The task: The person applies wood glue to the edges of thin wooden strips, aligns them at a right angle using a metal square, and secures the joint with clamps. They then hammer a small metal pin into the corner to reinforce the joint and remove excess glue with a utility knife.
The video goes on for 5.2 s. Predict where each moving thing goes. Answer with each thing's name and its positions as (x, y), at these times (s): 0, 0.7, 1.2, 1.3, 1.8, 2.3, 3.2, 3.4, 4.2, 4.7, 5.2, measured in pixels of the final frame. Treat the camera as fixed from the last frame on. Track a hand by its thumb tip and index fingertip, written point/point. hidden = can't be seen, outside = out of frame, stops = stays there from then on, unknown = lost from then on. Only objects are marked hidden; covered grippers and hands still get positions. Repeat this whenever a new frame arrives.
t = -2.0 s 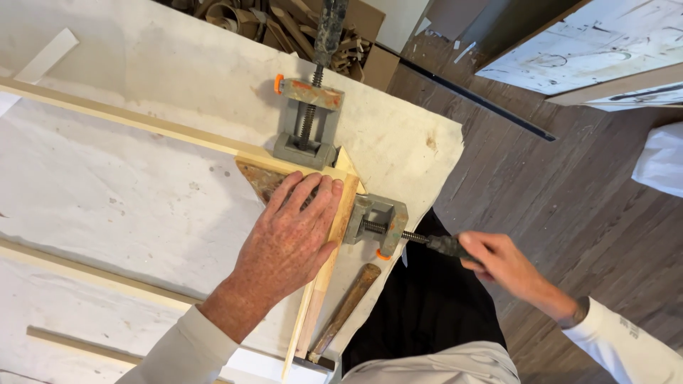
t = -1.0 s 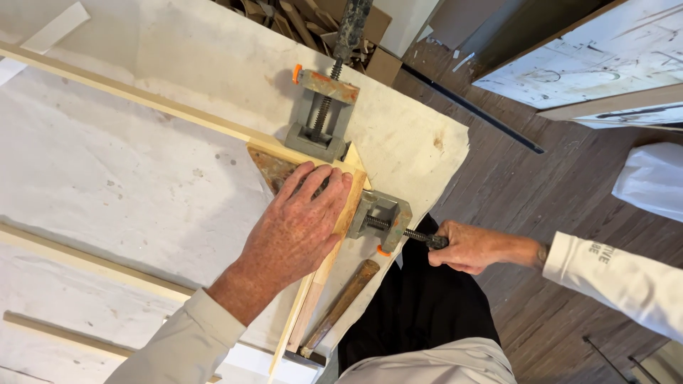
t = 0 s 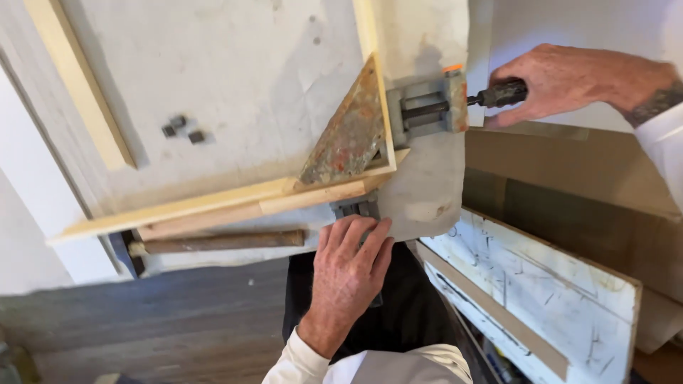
clamp screw with black handle: (495, 96) (481, 94) (483, 93) (514, 89) (514, 89) (514, 89) (514, 89) (514, 89) (490, 112) (492, 109) (490, 105)
left hand: (389, 236)/(388, 223) (384, 173)/(384, 163) (385, 172)/(384, 163) (383, 175)/(382, 164) (375, 198)/(384, 150) (371, 201)/(389, 147) (383, 208)/(367, 165) (378, 211)/(357, 172) (374, 206)/(374, 175) (377, 213)/(397, 159) (399, 212)/(384, 208)
right hand: (492, 124)/(502, 102) (470, 109)/(517, 101) (478, 103)/(488, 78) (488, 134)/(503, 80) (387, 168)/(412, 171) (419, 163)/(420, 159) (434, 139)/(455, 144) (516, 125)/(512, 69) (487, 128)/(522, 130) (486, 126)/(513, 129) (480, 118)/(505, 116)

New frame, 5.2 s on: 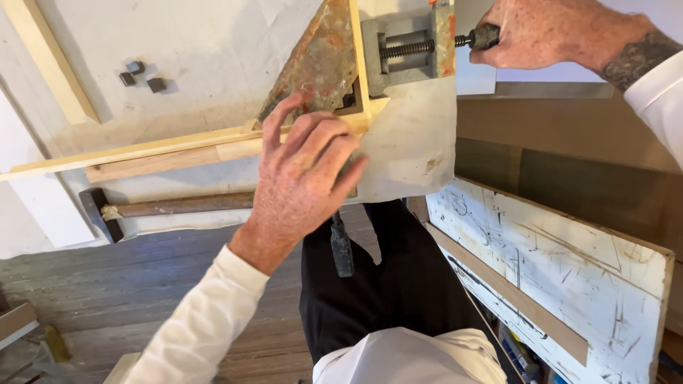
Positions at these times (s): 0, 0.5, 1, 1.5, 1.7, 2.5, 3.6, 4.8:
clamp screw with black handle: (481, 37) (480, 37) (526, 27) (500, 51) (495, 60) (485, 53) (526, 38) (526, 38)
left hand: (371, 153)/(352, 146) (384, 160)/(367, 109) (340, 152)/(339, 132) (355, 247)/(363, 256) (371, 248)/(353, 259) (368, 226)/(354, 263) (371, 225)/(366, 253) (379, 235)/(372, 251)
right hand: (470, 55)/(500, 53) (469, 54)/(482, 24) (406, 160)/(421, 124) (488, 70)/(508, 42) (477, 74)/(515, 64) (483, 76)/(509, 77) (417, 158)/(369, 124) (439, 143)/(446, 193)

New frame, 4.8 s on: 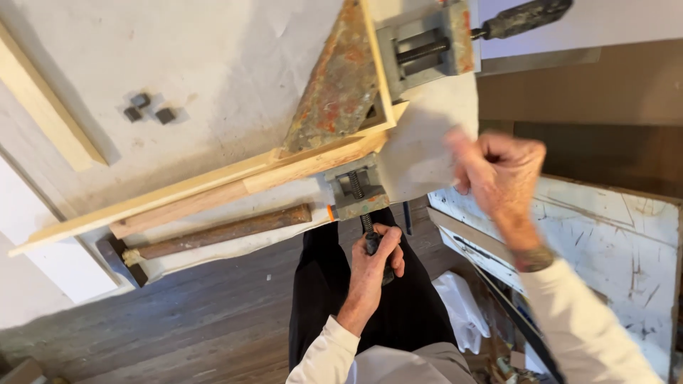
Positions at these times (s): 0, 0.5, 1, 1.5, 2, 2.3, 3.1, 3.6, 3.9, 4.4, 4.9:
clamp screw with black handle: (372, 241) (372, 241) (350, 231) (353, 238) (373, 242) (377, 247) (368, 255) stops
left hand: (397, 229)/(392, 245) (397, 233)/(392, 247) (373, 249)/(362, 244) (376, 245)/(375, 259) (404, 240)/(396, 242) (404, 246)/(394, 243) (366, 254)/(356, 268) (376, 227)/(363, 235) (380, 171)/(356, 143) (367, 163)/(360, 147) (369, 152)/(375, 125)
right hand: (450, 131)/(463, 178) (401, 170)/(430, 118) (391, 160)/(422, 123) (408, 162)/(414, 127) (498, 208)/(482, 190) (478, 194)/(445, 167) (492, 154)/(522, 196) (383, 113)/(403, 109) (379, 116)/(401, 108) (381, 115)/(402, 106) (394, 117)/(408, 116)

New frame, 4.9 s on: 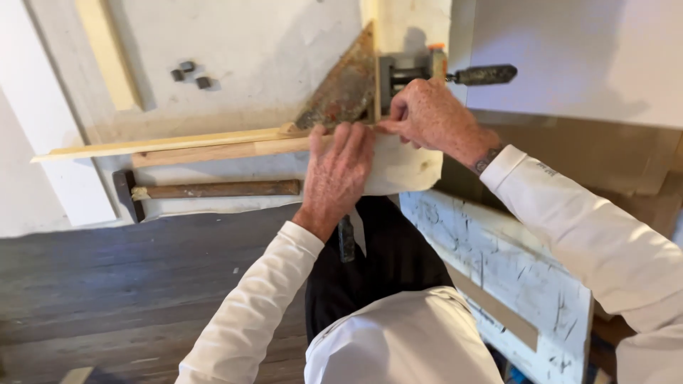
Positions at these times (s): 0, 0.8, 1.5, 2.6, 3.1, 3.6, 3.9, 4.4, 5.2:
clamp screw with black handle: (346, 237) (346, 237) (346, 231) (321, 242) stops
clamp screw with black handle: (478, 76) (467, 76) (457, 88) (470, 77) stops
small stack of dark metal V-nails: (177, 75) (177, 75) (177, 75) (177, 85) (126, 183) (153, 151) (140, 157) (129, 168) (166, 163)
left hand: (361, 150)/(370, 131) (385, 200)/(374, 189) (363, 224)/(357, 245) (181, 98)/(181, 84) (130, 192)/(144, 180) (137, 155)/(129, 135) (127, 170)/(127, 132) (140, 181)/(159, 162) (155, 167)/(183, 157)
right hand: (384, 131)/(395, 133) (467, 109)/(479, 61) (456, 102)/(481, 88) (317, 164)/(313, 146) (139, 195)/(110, 170) (165, 162)/(173, 140) (156, 168)/(146, 149) (137, 171)/(121, 164) (196, 170)/(209, 161)

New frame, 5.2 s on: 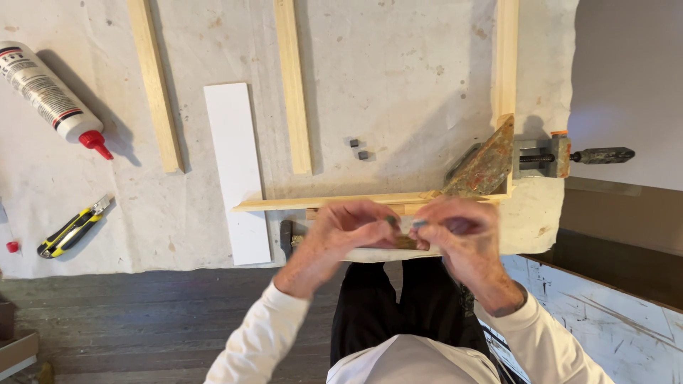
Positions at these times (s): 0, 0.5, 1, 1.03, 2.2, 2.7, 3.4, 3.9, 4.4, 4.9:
wooden-handled hammer: (290, 237) (290, 237) (290, 237) (290, 237) (290, 237) (290, 237) (328, 276) (598, 170) (540, 149) (525, 152)
small stack of dark metal V-nails: (393, 223) (356, 190) (332, 168) stops
small metal V-nail pin: (418, 225) (418, 216) (403, 260) (403, 263) outside outside (380, 365) (505, 235) (505, 195) (503, 194)
left hand: (390, 226)/(397, 218) (329, 168)/(333, 164) (390, 263)/(397, 275) (392, 268)/(397, 279) outside outside (379, 369)/(377, 367) (501, 240)/(509, 238) (501, 198)/(502, 199) (501, 195)/(500, 197)
right hand: (418, 229)/(423, 222) (430, 215)/(425, 221) (409, 244)/(415, 272) (408, 250)/(418, 276) outside outside (353, 286)/(354, 262) (551, 224)/(577, 208) (516, 188)/(535, 176) (504, 188)/(521, 174)

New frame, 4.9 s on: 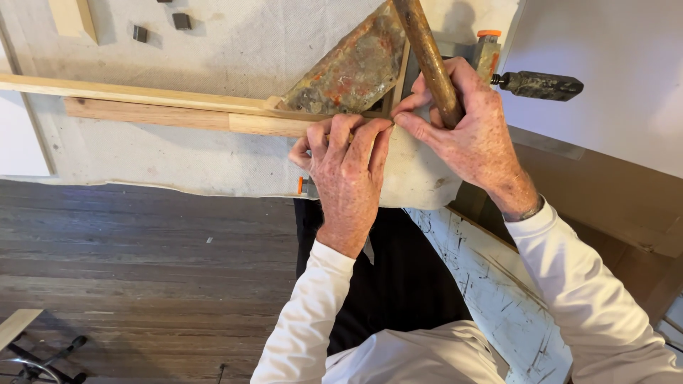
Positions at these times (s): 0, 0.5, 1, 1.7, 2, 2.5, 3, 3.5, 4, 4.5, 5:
wooden-handled hammer: (426, 51) (417, 42) (497, 140) (482, 226) (457, 215) (458, 212) (574, 294) (475, 260) (511, 252) (602, 321) (461, 240)
left hand: (391, 126)/(387, 128) (388, 124)/(386, 128) (378, 127)/(381, 131) (377, 131)/(384, 136) (374, 127)/(383, 142) (386, 132)/(389, 136) (394, 157)/(370, 70) (384, 144)/(381, 67) (385, 139)/(379, 61) (388, 138)/(384, 62) (391, 142)/(384, 65)
right hand: (399, 115)/(422, 95) (399, 117)/(419, 92) (506, 217)/(499, 187) (497, 281)/(504, 236) (482, 267)/(488, 228) (481, 259)/(481, 220) (519, 311)/(527, 267) (476, 277)/(480, 262) (494, 273)/(500, 253) (512, 291)/(514, 275) (472, 260)/(478, 253)

